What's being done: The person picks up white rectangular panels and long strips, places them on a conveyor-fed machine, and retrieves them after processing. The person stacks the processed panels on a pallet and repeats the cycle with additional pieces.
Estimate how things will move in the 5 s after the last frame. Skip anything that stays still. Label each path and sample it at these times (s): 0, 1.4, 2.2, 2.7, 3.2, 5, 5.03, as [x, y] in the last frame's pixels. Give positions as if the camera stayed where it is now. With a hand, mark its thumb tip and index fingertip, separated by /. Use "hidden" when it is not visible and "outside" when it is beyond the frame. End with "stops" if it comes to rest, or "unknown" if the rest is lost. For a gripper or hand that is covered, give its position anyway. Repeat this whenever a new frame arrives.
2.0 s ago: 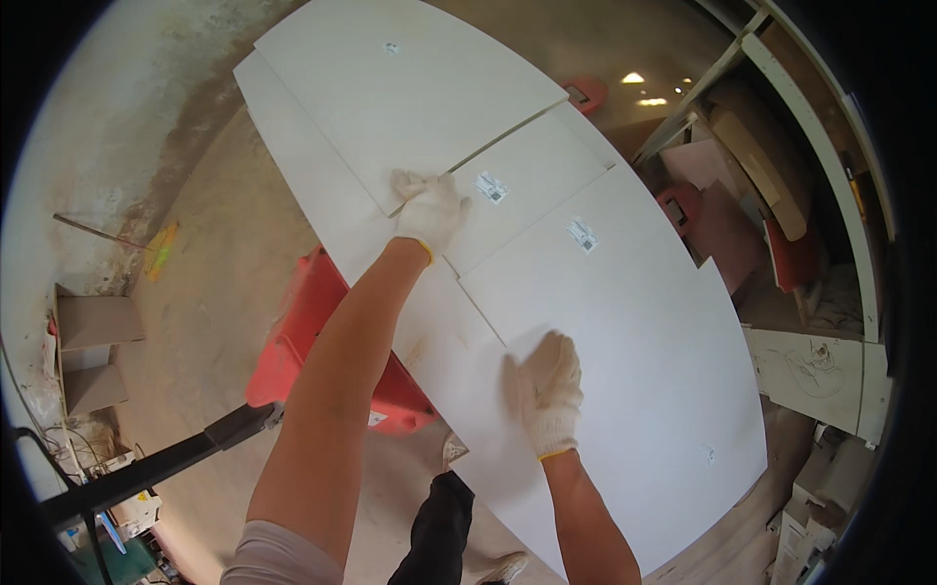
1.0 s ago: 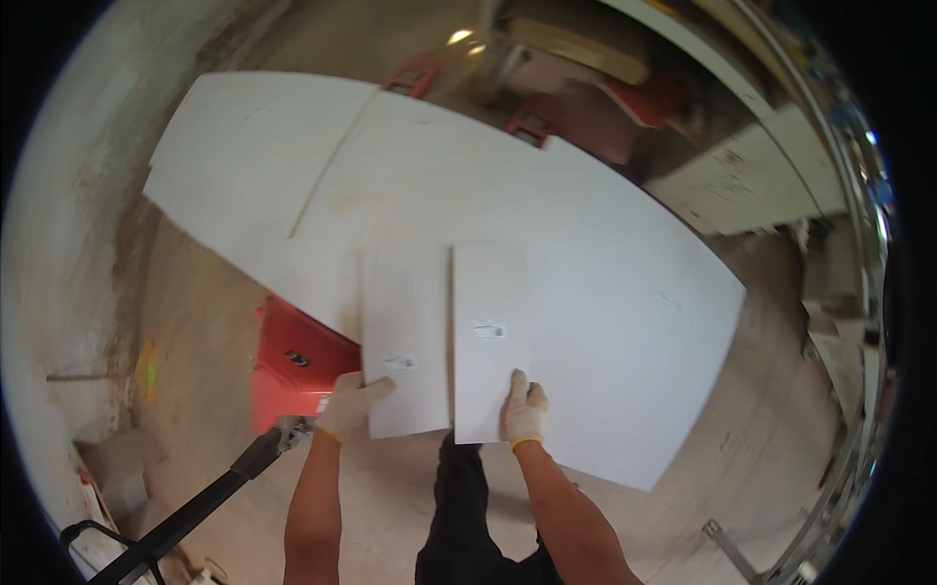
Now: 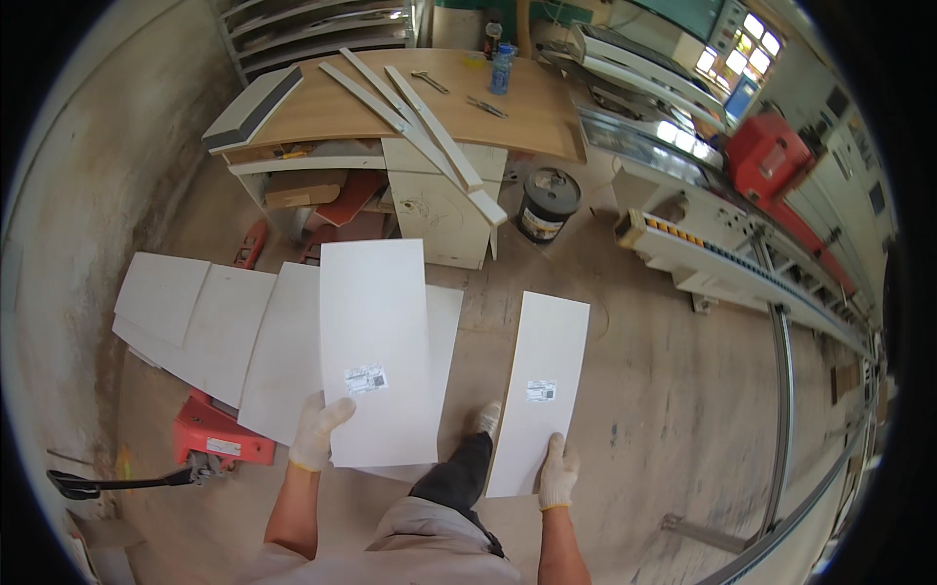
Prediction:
small white panel: [376, 352] [540, 116] stops
small white panel: [540, 392] [535, 157] [360, 256] [349, 241] [345, 259] [596, 223] [599, 223]
bunch of long white strips: [425, 129] [425, 129] [414, 127] [413, 130] [415, 133] [699, 339] [701, 341]
left hand: [348, 404]/[363, 387] [506, 121]/[499, 137] [335, 262]/[338, 277] [343, 243]/[342, 257] [342, 265]/[339, 279] [583, 206]/[585, 208] [587, 204]/[588, 208]
right hand: [558, 435]/[550, 446] [568, 181]/[573, 194] [427, 163]/[449, 149] [440, 165]/[454, 156] [447, 172]/[456, 167] [706, 488]/[721, 474] [705, 488]/[721, 474]

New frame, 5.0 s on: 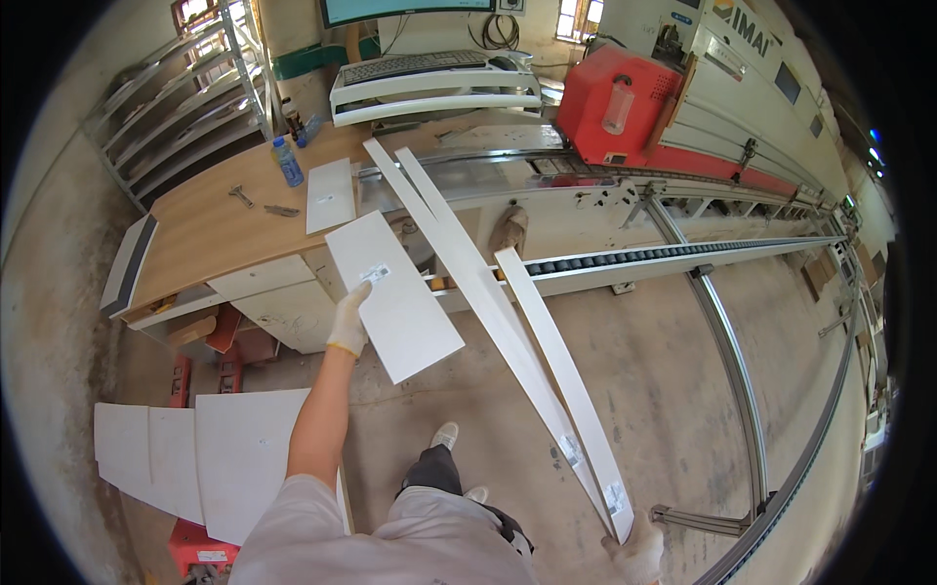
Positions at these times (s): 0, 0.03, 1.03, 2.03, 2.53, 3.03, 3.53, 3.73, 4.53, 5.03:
small white panel: [392, 295] [398, 292] [430, 257] [443, 245] stops
bunch of long white strips: [542, 388] [546, 389] [546, 362] [571, 338] [577, 341] [592, 348] [595, 355] [600, 347] [548, 258] [539, 237]
left hand: [365, 289]/[377, 285] [372, 283]/[385, 281] [412, 242]/[420, 253] [511, 248]/[486, 248] [517, 248]/[498, 246] [519, 240]/[523, 230] [523, 239]/[510, 227] [520, 239]/[515, 230] [540, 241]/[535, 234] [538, 235]/[518, 229]
right hand: [602, 542]/[629, 518] [602, 542]/[628, 518] [597, 541]/[636, 510] [603, 540]/[632, 521] [604, 535]/[629, 510] [620, 540]/[643, 514] [630, 557]/[651, 537] [646, 542]/[669, 531] [582, 302]/[587, 297] [544, 258]/[543, 266]

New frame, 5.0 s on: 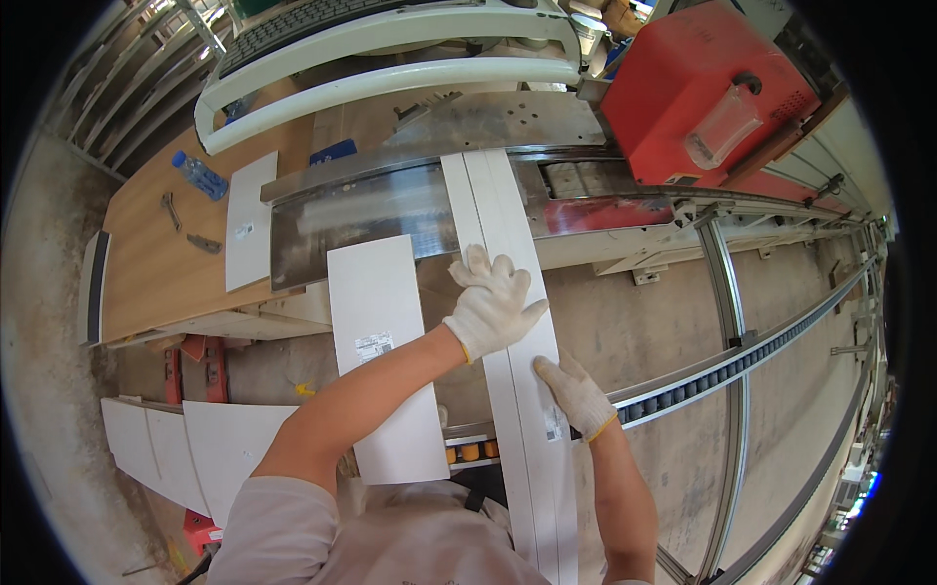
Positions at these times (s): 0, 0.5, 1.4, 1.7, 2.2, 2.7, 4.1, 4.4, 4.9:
small white panel: [382, 351] [382, 351] [382, 351] [399, 356] [419, 284] [420, 276] [437, 262] [496, 251] [611, 228]
bunch of long white strips: [524, 388] [524, 390] [524, 371] [525, 368] [517, 363] [519, 364] [540, 352] [580, 343] [640, 328]
left hand: [539, 308]/[510, 293] [537, 283]/[508, 287] [364, 316]/[348, 319] [373, 395]/[373, 413] [396, 310]/[398, 332] [401, 305]/[409, 326] [417, 304]/[420, 326] [473, 301]/[471, 327] [558, 270]/[554, 285]
right hand: [537, 364]/[538, 350] [508, 352]/[547, 322] [487, 344]/[547, 283] [488, 345]/[547, 282] [485, 346]/[543, 284] [492, 345]/[540, 281] [518, 294]/[526, 303] [572, 285]/[573, 292] [638, 270]/[629, 274]

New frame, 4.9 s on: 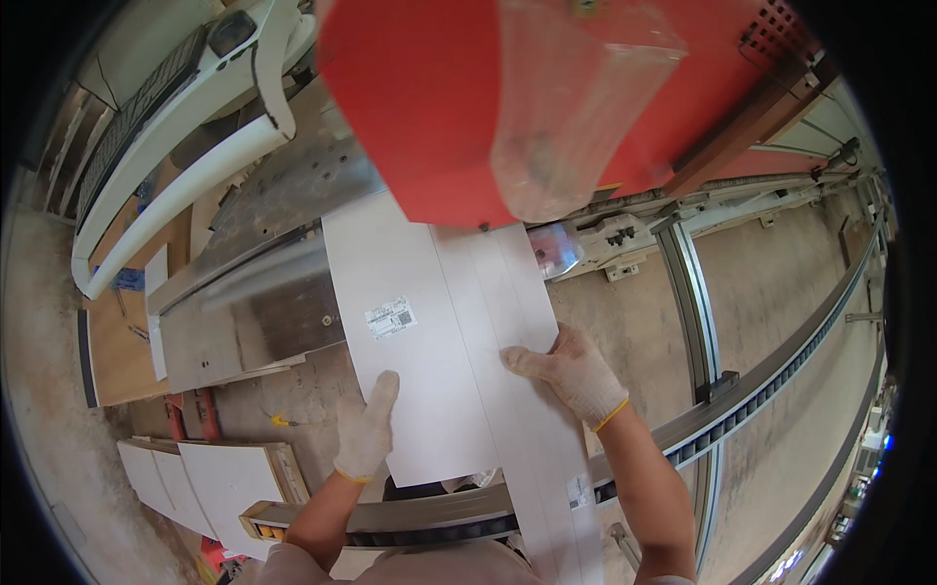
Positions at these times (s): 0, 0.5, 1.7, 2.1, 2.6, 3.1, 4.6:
small white panel: [406, 336] [584, 331] [761, 258] [783, 260] [859, 357] [859, 357] hidden
bunch of long white strips: [534, 409] [637, 385] [776, 407] [839, 480] stops
large white square panel: [231, 493] [231, 493] hidden hidden hidden hidden [236, 517]
left hand: [385, 368]/[401, 373] [509, 327]/[507, 350] [687, 231]/[653, 249] [728, 225]/[709, 251] [641, 562]/[621, 566] outside [328, 565]/[347, 572]
right hand: [509, 351]/[514, 343] [622, 306]/[633, 306] [738, 248]/[747, 250] [705, 473]/[713, 459] [637, 553]/[654, 528] [429, 557]/[452, 534] [296, 450]/[291, 430]

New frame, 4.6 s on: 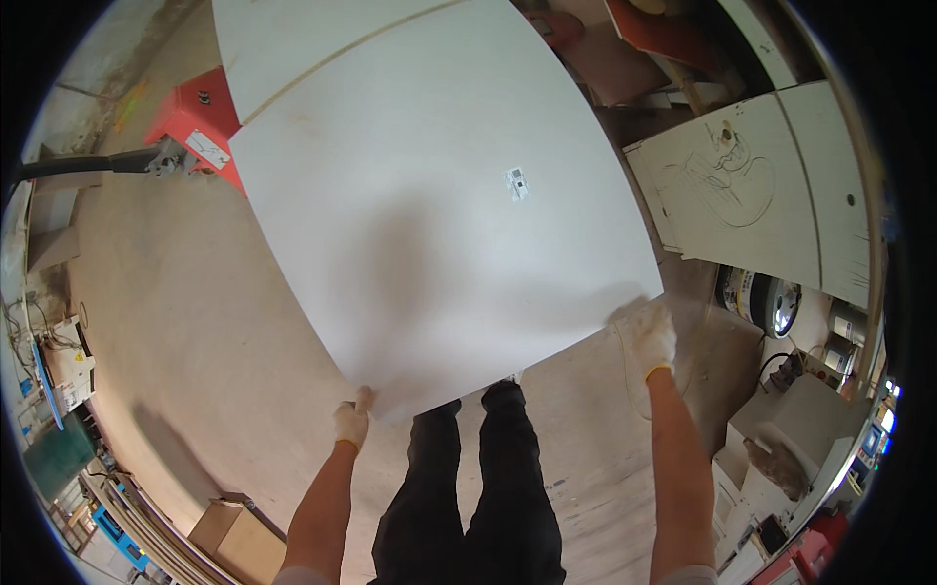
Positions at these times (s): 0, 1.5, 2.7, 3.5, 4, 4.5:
large white square panel: [447, 212] [624, 513] [760, 548] [747, 550] [732, 582] outside
left hand: [365, 389]/[363, 414] [204, 509]/[226, 507] [727, 522]/[665, 499] outside/[658, 582] outside/[672, 574] outside
right hand: [630, 319]/[653, 303] outside/[722, 579] outside outside outside outside/[665, 584]

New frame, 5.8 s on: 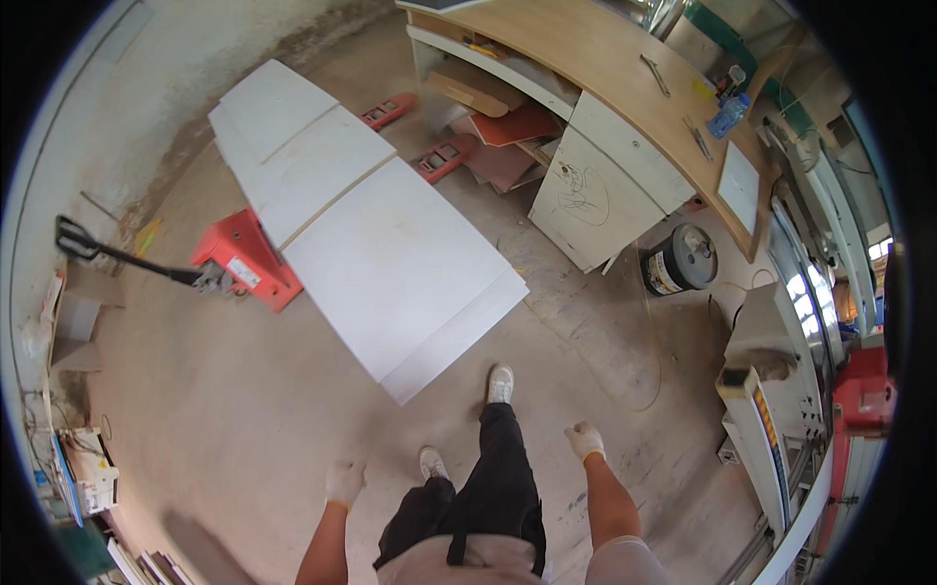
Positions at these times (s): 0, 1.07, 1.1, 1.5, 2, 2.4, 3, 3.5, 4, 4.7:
medium white panel: [275, 111] [275, 111] [275, 111] [275, 111] [275, 111] [275, 111] [277, 115] [254, 130] [259, 126] [253, 151]
yellow air blow gun: hidden [549, 273] [544, 277] [465, 326] [420, 362] [305, 228] [320, 172] [325, 159] [326, 165] [307, 141]
left hand: [361, 462]/[361, 478] [422, 327]/[422, 323] [429, 324]/[424, 317] [375, 356]/[369, 359] [286, 385]/[277, 396] [289, 293]/[281, 296] [279, 171]/[280, 164] [219, 177]/[217, 177] [228, 169]/[231, 180] [250, 225]/[257, 236]
right hand: [566, 431]/[577, 429] [536, 286]/[534, 286] [543, 286]/[538, 289] [466, 337]/[472, 346] [420, 372]/[422, 389] [314, 230]/[324, 248] [320, 177]/[320, 193] [326, 163]/[328, 180] [328, 171]/[329, 183] [311, 147]/[312, 160]

